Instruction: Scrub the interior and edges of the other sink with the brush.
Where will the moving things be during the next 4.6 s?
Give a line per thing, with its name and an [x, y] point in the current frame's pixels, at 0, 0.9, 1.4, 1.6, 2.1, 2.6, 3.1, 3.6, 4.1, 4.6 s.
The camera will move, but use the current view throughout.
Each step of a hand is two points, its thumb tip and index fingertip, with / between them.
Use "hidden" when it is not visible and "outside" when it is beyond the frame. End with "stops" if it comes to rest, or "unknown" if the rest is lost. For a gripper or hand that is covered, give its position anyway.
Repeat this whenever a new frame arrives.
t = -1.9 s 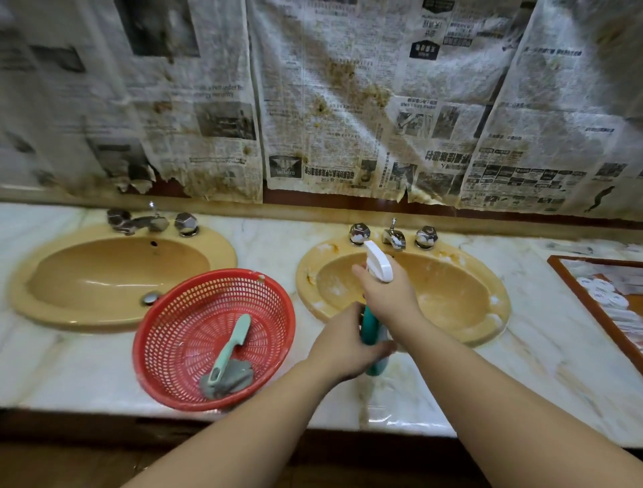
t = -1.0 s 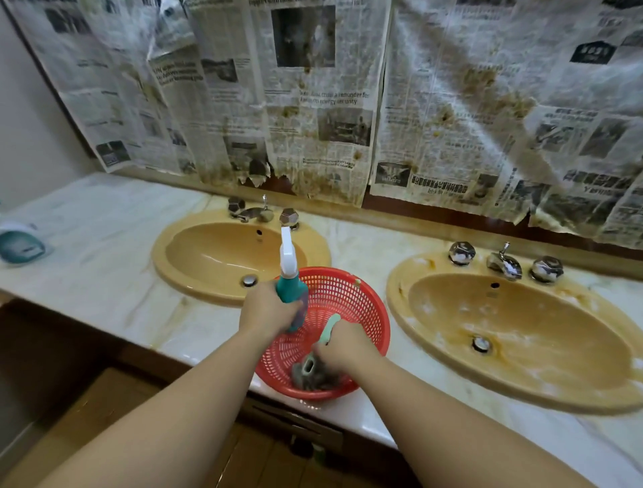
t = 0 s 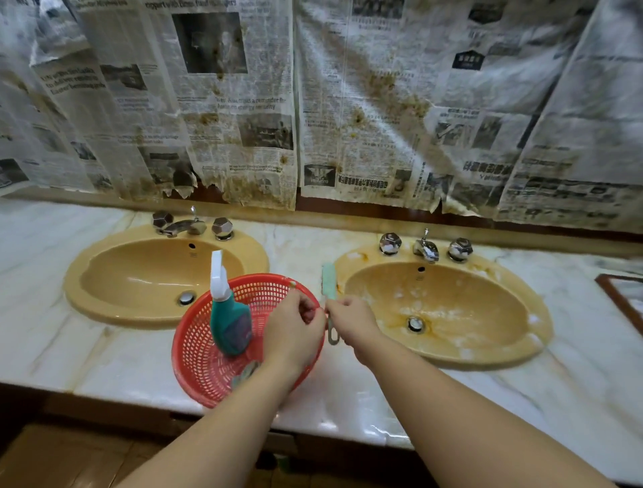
mint green scrub brush: [330, 296] [413, 312] [415, 330] [414, 323] [416, 286] [407, 310] [385, 327] [371, 310] [397, 298] [398, 293]
left hand: [319, 311]/[313, 314] [354, 293]/[327, 290] stops
right hand: [330, 307]/[334, 316] [418, 319]/[421, 327] [424, 328]/[424, 332] [421, 324]/[423, 327] [428, 297]/[424, 296] [414, 318]/[414, 324] [395, 326]/[394, 332] [379, 314]/[374, 319] [402, 302]/[399, 305] [405, 298]/[402, 300]

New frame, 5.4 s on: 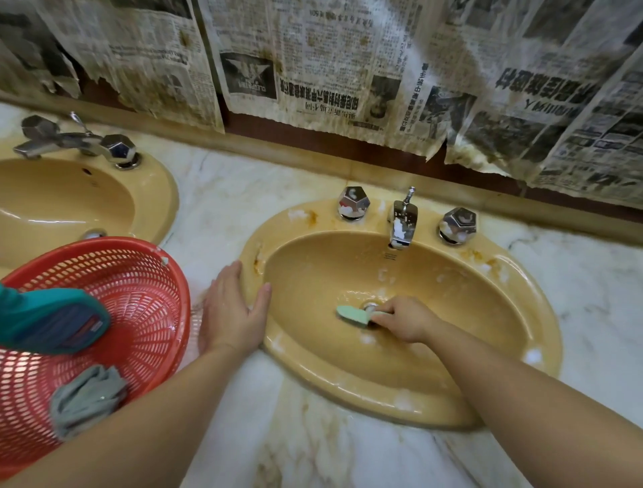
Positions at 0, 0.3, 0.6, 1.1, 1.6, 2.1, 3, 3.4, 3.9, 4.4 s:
mint green scrub brush: [363, 317] [371, 351] [372, 361] [319, 337] [297, 289] [301, 227] [290, 228] [286, 231] [282, 240] [293, 234]
left hand: [264, 284]/[237, 264] [265, 284]/[238, 265] [261, 284]/[238, 265] [255, 285]/[235, 264] [255, 283]/[235, 262] [257, 284]/[235, 263] [259, 285]/[231, 264] [262, 286]/[223, 263] [258, 286]/[229, 265] [257, 284]/[231, 265]
right hand: [369, 322]/[375, 332] [383, 343]/[398, 351] [389, 354]/[394, 360] [338, 335]/[340, 346] [307, 289]/[308, 303] [319, 236]/[317, 239] [305, 228]/[306, 237] [292, 231]/[292, 235] [290, 241]/[288, 245] [299, 237]/[299, 242]

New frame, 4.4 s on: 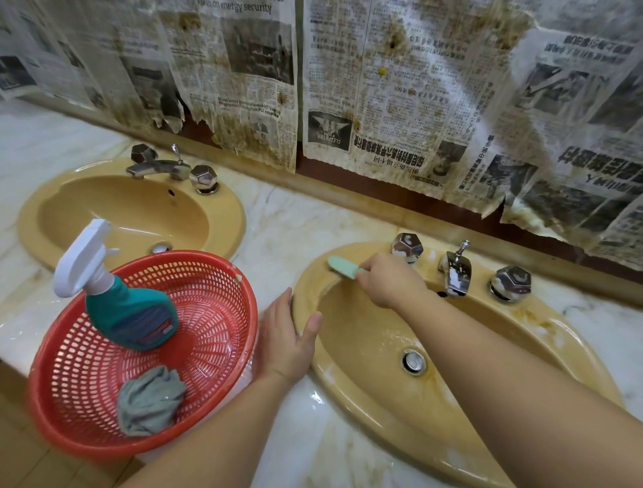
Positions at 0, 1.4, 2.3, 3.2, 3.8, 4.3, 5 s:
mint green scrub brush: [351, 270] [329, 343] [364, 385] [419, 457] [441, 485] outside outside
left hand: [317, 311]/[288, 291] [290, 309]/[298, 301] [301, 333]/[299, 315] [349, 421]/[343, 370] [382, 436]/[365, 401] [436, 468]/[418, 436] outside/[515, 475]
right hand: [356, 273]/[354, 277] [342, 333]/[334, 331] [367, 396]/[359, 393] [429, 480]/outside outside outside outside

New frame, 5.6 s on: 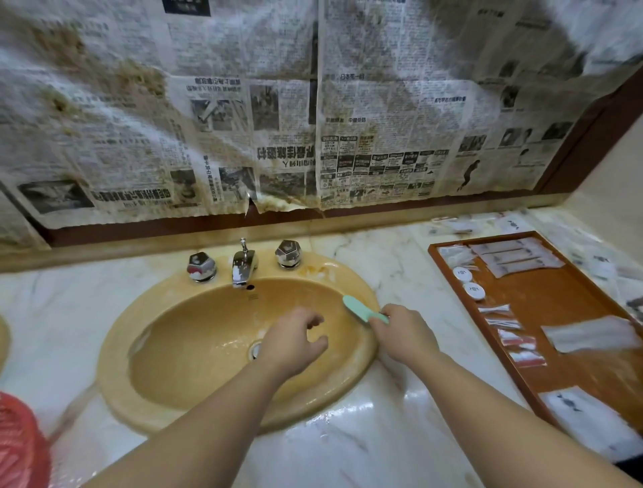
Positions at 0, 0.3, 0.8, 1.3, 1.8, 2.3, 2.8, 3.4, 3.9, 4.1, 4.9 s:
mint green scrub brush: [364, 312] [328, 280] [316, 269] [316, 266] [327, 263] [332, 270] [350, 266] [367, 295] [377, 311] [378, 312] [359, 331]
left hand: [326, 336]/[323, 320] [278, 277]/[278, 268] [273, 270]/[266, 274] [279, 273]/[271, 276] stops
right hand: [376, 316]/[380, 325] [337, 282]/[341, 288] [326, 266]/[325, 272] [323, 264]/[326, 269] [339, 263]/[344, 270] [344, 268]/[349, 278] [357, 271]/[365, 282] [378, 295]/[389, 309] [392, 309]/[404, 321] [391, 309]/[401, 320] [369, 329]/[382, 339]

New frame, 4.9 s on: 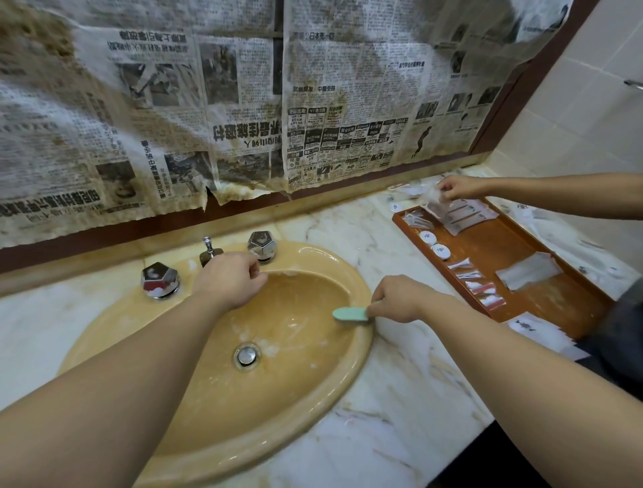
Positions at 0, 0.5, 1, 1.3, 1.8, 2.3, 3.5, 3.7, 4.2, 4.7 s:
mint green scrub brush: [359, 314] [365, 318] [378, 288] [386, 322] [382, 358] [341, 436] [266, 482] [300, 470] outside outside
left hand: [262, 272]/[251, 279] [263, 274]/[252, 280] [270, 285]/[259, 280] [308, 321]/[306, 320] [310, 393]/[312, 399] [279, 439]/[288, 411] outside outside outside outside
right hand: [369, 310]/[382, 316] [374, 321]/[384, 332] [391, 300]/[387, 311] [393, 342]/[387, 350] [378, 381]/[364, 382] [335, 456]/[318, 463] [286, 487]/[287, 476] [317, 479]/[320, 466] outside outside

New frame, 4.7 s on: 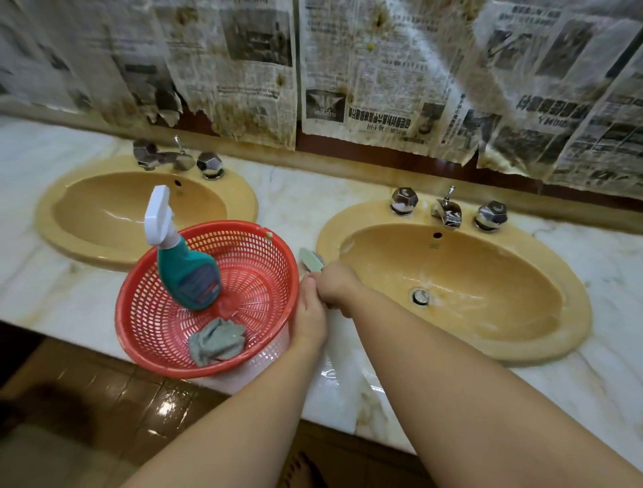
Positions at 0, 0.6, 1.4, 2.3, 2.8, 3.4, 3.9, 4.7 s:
mint green scrub brush: [313, 264] [374, 274] [419, 194] [424, 180] [424, 192] [428, 199] [422, 201] [408, 217]
left hand: [310, 280]/[316, 271] [341, 266]/[329, 252] [379, 217]/[366, 201] [399, 194]/[407, 187] [392, 204]/[409, 193] [388, 201]/[409, 190] [388, 201]/[408, 192] [383, 200]/[408, 188]
right hand: [311, 275]/[318, 287] [381, 290]/[374, 300] [433, 197]/[428, 211] [439, 185]/[438, 192] [420, 213]/[425, 202] [423, 220]/[427, 210] [420, 213]/[420, 213] [403, 228]/[394, 225]

